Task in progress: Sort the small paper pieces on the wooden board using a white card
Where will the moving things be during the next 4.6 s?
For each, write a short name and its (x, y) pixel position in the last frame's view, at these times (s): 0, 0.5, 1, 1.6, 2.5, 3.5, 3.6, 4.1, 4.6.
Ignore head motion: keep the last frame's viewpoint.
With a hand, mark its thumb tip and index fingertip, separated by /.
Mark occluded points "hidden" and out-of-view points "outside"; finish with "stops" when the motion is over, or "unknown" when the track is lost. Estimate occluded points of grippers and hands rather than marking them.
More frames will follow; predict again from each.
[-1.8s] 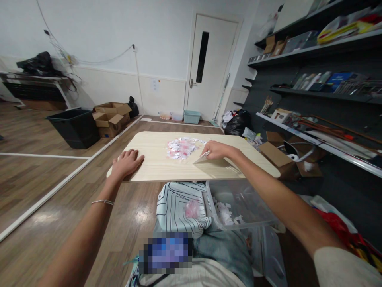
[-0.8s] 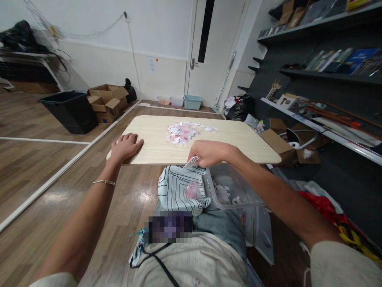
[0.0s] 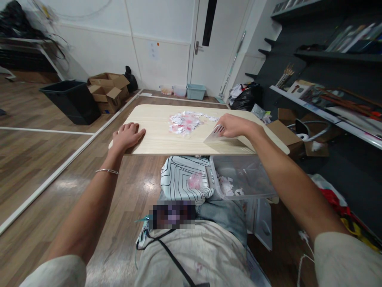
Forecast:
white plastic card: (217, 134) (222, 133) (222, 132) (222, 131) (222, 132) (223, 131) (223, 132) (219, 135) (211, 128)
right hand: (220, 136)/(219, 137) (215, 135)/(213, 131) (212, 135)/(217, 129) (205, 134)/(213, 127) (206, 134)/(214, 129) (205, 134)/(212, 128) (206, 134)/(213, 128) (213, 136)/(217, 136) (204, 128)/(206, 128)

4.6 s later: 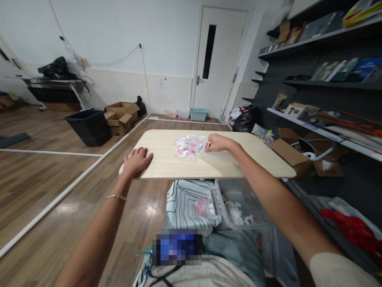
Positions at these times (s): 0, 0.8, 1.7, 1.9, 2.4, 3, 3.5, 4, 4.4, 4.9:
white plastic card: (214, 151) (218, 157) (206, 167) (205, 174) (217, 158) (222, 158) (221, 158) (221, 158) (221, 159) (221, 156)
right hand: (207, 152)/(208, 152) (208, 157)/(207, 156) (201, 169)/(194, 165) (199, 176)/(194, 174) (207, 164)/(205, 156) (213, 161)/(211, 156) (214, 159)/(212, 155) (213, 159)/(212, 155) (214, 159)/(211, 156) (212, 159)/(212, 152)

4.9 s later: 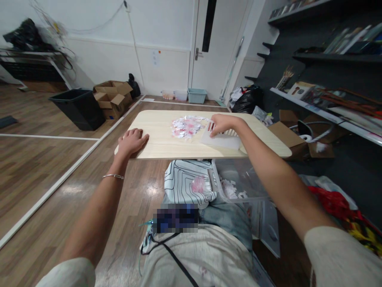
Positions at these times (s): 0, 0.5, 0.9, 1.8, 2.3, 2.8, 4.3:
white plastic card: (221, 137) (209, 138) (213, 139) (213, 138) (208, 137) (210, 136) (220, 140)
right hand: (211, 140)/(211, 134) (202, 141)/(199, 136) (204, 137)/(204, 131) (205, 136)/(203, 131) (201, 138)/(198, 134) (201, 134)/(199, 131) (212, 140)/(208, 136)

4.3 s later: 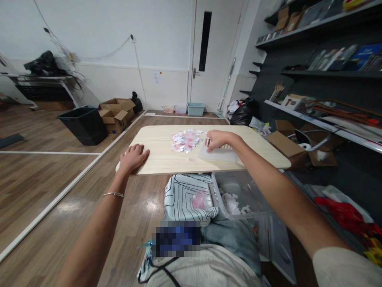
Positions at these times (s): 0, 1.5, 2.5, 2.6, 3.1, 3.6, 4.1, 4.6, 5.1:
white plastic card: (217, 151) (215, 155) (213, 154) (213, 156) (208, 160) (209, 163) (205, 161) (215, 149) (202, 157)
right hand: (210, 152)/(206, 148) (209, 157)/(205, 154) (208, 158)/(206, 155) (208, 160)/(206, 156) (213, 161)/(214, 163) (219, 164)/(220, 165) (212, 163)/(213, 166) (208, 150)/(209, 147) (205, 159)/(204, 161)

